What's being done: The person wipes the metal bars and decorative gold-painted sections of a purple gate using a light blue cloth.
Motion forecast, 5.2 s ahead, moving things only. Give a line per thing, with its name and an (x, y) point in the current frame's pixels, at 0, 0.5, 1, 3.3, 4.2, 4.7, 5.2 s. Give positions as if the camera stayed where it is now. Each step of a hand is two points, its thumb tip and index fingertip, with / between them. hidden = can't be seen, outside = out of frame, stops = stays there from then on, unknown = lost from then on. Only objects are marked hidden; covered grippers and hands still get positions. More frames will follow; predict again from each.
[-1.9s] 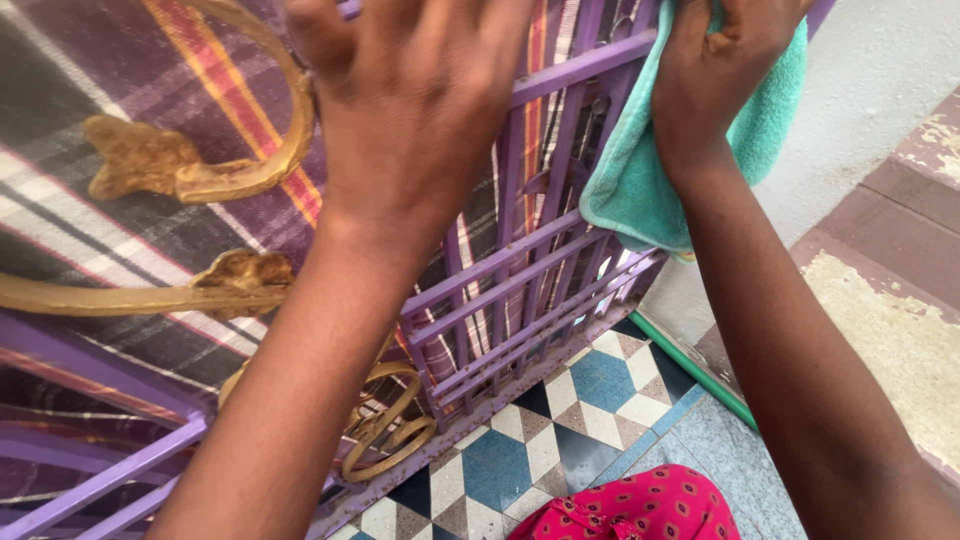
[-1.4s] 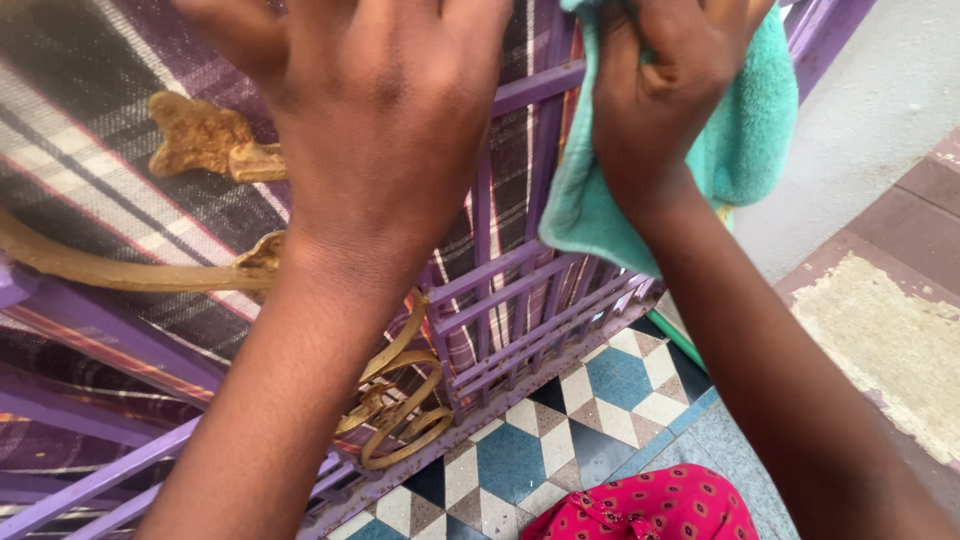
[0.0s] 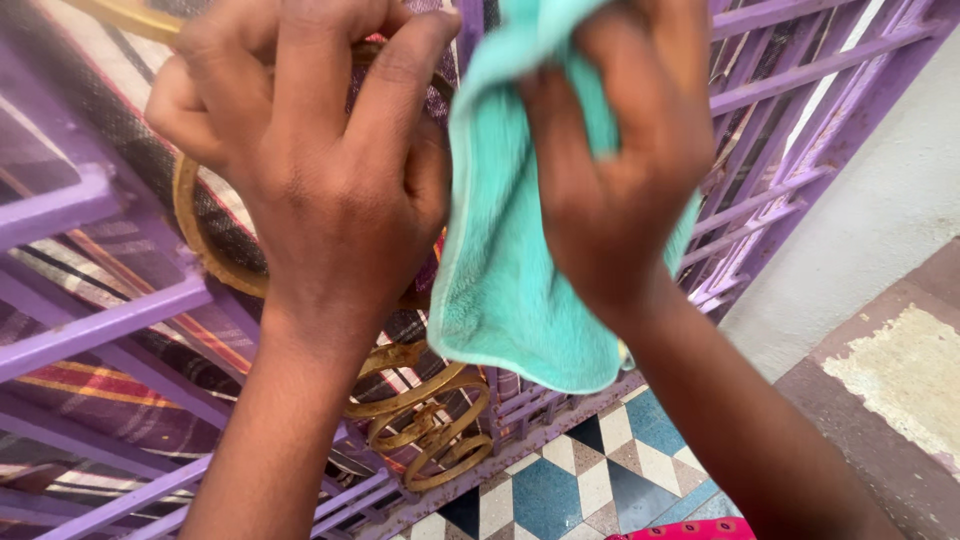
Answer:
light blue cloth: (518, 233) (519, 196) hidden hidden (504, 242) (489, 184) (455, 169)
left hand: (387, 111)/(424, 35) (384, 62)/(384, 25) (355, 96)/(385, 86) (332, 54)/outside (344, 44)/outside (332, 54)/outside (336, 38)/outside
right hand: (520, 65)/(529, 35) outside unknown

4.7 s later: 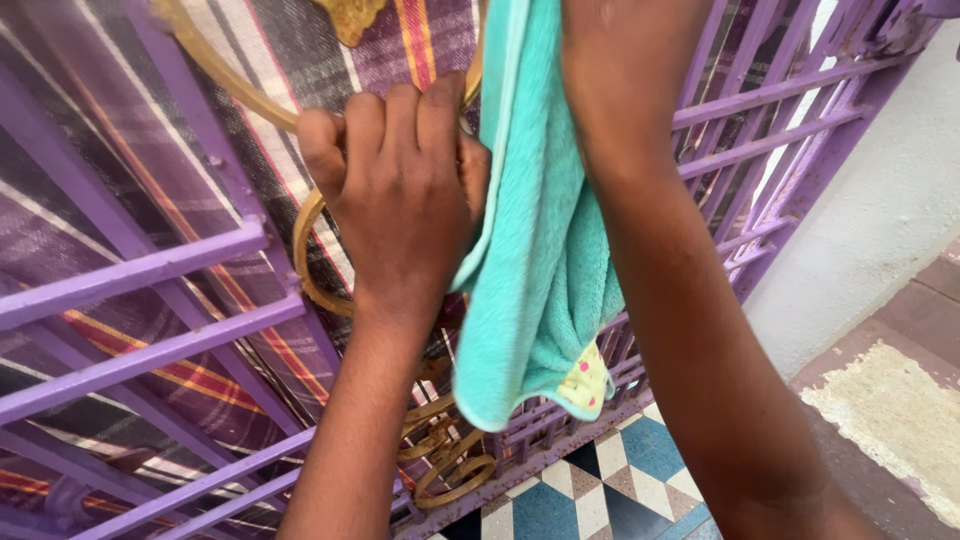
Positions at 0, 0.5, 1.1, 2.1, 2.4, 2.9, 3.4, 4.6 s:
light blue cloth: (533, 218) (517, 207) (525, 262) (514, 214) (513, 263) (558, 214) (552, 215) (549, 259)
left hand: (438, 130)/(435, 87) (442, 119)/(430, 80) (434, 114)/(432, 76) (444, 117)/(436, 77) (451, 115)/(442, 77) (475, 118)/(478, 72) (526, 145)/(529, 111) (506, 109)/(519, 64)
right hand: outside outside (508, 119)/(523, 139) (525, 2)/(532, 26) (509, 113)/(521, 125) (639, 19)/(615, 41) outside (567, 51)/(586, 67)

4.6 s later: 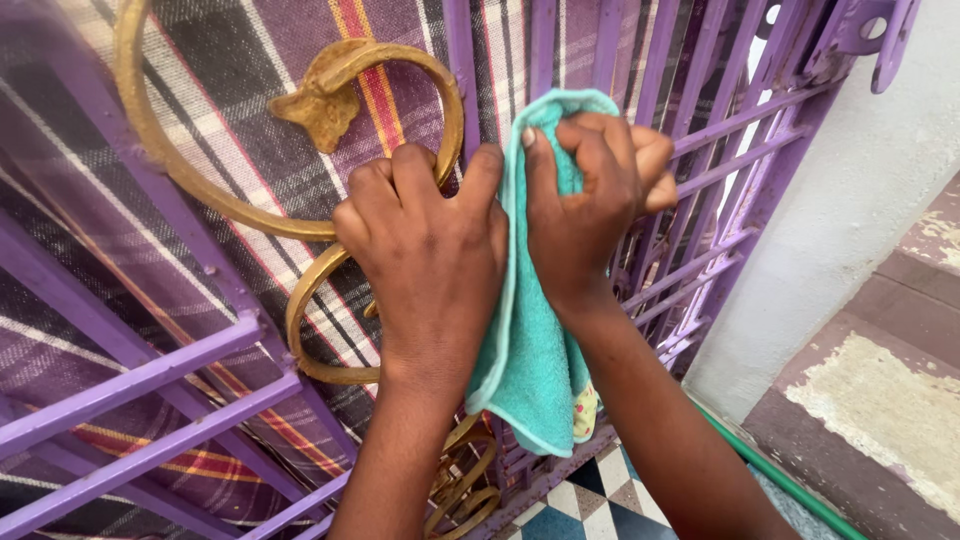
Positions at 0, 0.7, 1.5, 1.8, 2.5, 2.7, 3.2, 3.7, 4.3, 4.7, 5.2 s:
light blue cloth: (531, 315) (542, 268) (533, 284) (535, 298) (539, 301) (542, 298) (574, 286) (585, 289) (630, 233) (569, 223) (573, 231)
left hand: (475, 188)/(483, 150) (475, 190)/(483, 159) (469, 185)/(477, 168) (469, 184)/(479, 164) (472, 185)/(475, 161) (470, 187)/(475, 162) (472, 196)/(476, 164) (484, 196)/(473, 163) stops
right hand: (525, 128)/(544, 140) outside/(552, 26) (540, 33)/(545, 46) (536, 61)/(552, 79) (527, 144)/(555, 162) (527, 163)/(561, 158) (546, 196)/(568, 197) (570, 182)/(581, 190) outside (608, 1)/outside unknown

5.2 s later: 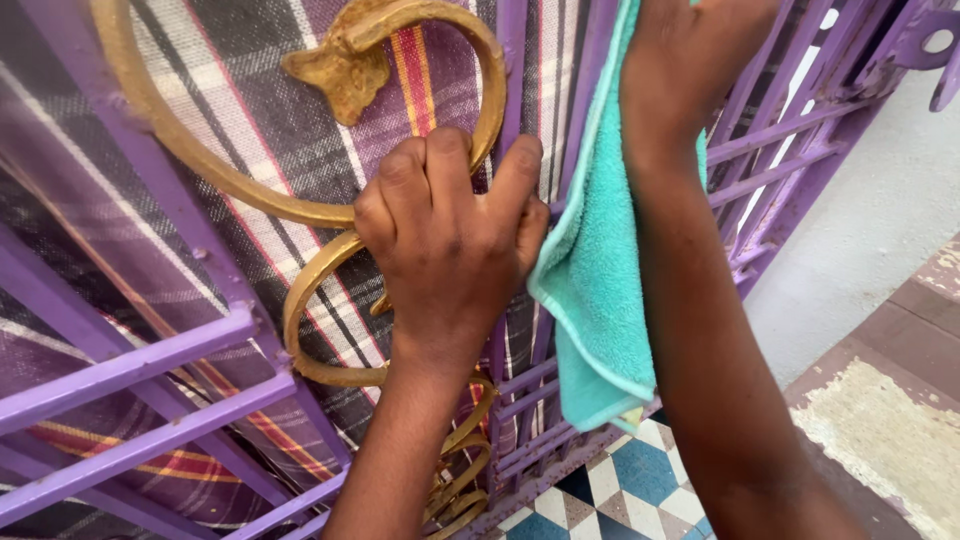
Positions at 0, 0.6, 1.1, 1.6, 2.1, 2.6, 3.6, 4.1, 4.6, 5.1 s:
light blue cloth: (601, 230) (603, 239) (645, 227) (628, 239) (607, 275) (649, 349) (624, 281) (722, 190) (684, 204) (670, 206)
left hand: (503, 182)/(503, 151) (510, 182)/(511, 149) (513, 182)/(516, 147) (519, 181)/(521, 147) (570, 145)/(590, 118) (744, 36)/outside outside/(664, 63) outside/(698, 55) (737, 25)/(691, 73) (729, 35)/(679, 89)

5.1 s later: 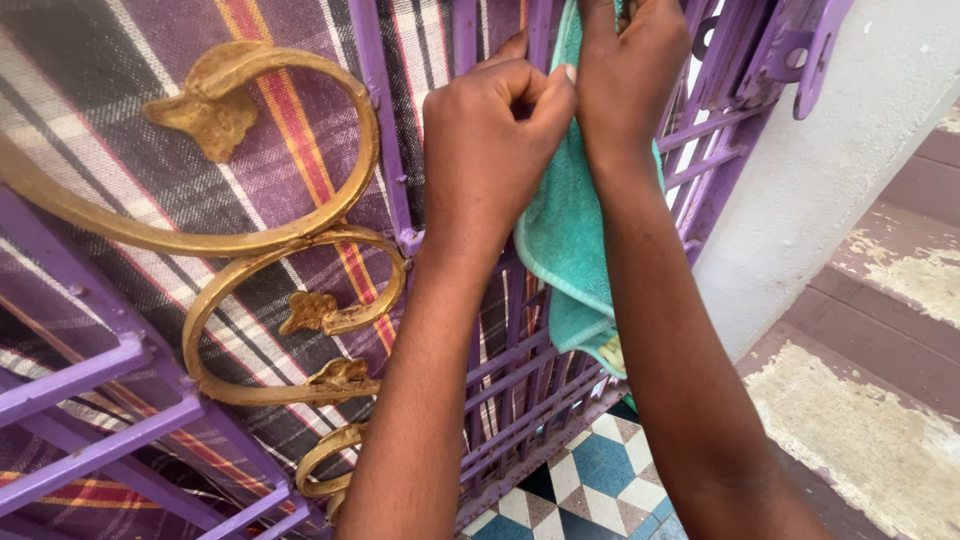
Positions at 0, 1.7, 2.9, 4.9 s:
light blue cloth: (567, 218) (571, 293) (599, 265) hidden
left hand: (562, 65)/(531, 113) (578, 205)/(577, 171) (582, 214)/(590, 193) (582, 215)/(595, 195)
right hand: outside/(609, 15) (603, 126)/(612, 144) (644, 89)/(665, 99) unknown

